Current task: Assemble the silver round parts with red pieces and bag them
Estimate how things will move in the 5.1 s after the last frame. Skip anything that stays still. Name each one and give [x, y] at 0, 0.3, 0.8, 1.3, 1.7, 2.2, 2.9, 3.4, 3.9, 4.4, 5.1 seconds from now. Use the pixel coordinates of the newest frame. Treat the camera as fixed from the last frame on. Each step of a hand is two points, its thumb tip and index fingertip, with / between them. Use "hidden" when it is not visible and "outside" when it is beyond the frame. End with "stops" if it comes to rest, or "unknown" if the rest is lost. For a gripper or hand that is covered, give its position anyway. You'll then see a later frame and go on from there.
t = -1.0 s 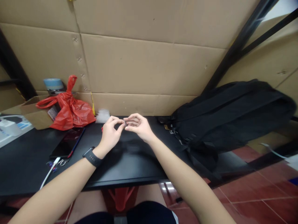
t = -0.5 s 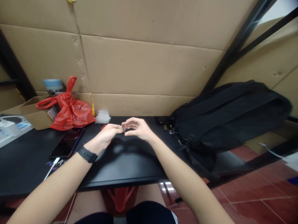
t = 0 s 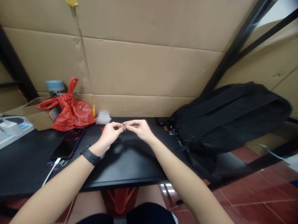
silver round disc: [124, 127] [124, 126] [124, 130] [132, 136] [132, 136] [132, 136] [132, 136] [132, 136] [132, 136] [132, 136] [128, 130]
silver round disc: hidden hidden hidden [140, 126] [140, 127] [140, 126] [125, 124] [125, 124] [124, 129] [123, 132] [125, 129]
small red piece: [125, 126] [124, 124] [127, 127] [134, 133] [134, 133] [134, 133] hidden hidden hidden hidden hidden
small red piece: hidden hidden hidden hidden hidden hidden hidden [124, 125] [126, 127] [121, 131] hidden
left hand: [127, 128]/[125, 129] [122, 124]/[124, 125] [127, 130]/[127, 125] [106, 131]/[106, 129] [105, 134]/[105, 134] [109, 128]/[107, 129] [122, 125]/[123, 125] [122, 124]/[122, 125] [123, 124]/[123, 125] [123, 130]/[123, 131] [124, 129]/[124, 130]
right hand: [126, 128]/[125, 127] [126, 125]/[126, 128] [129, 125]/[129, 127] [136, 129]/[135, 128] [141, 129]/[140, 125] [140, 126]/[140, 120] [124, 131]/[126, 117] [126, 123]/[125, 127] [127, 126]/[127, 129] [130, 133]/[130, 130] [125, 128]/[127, 128]

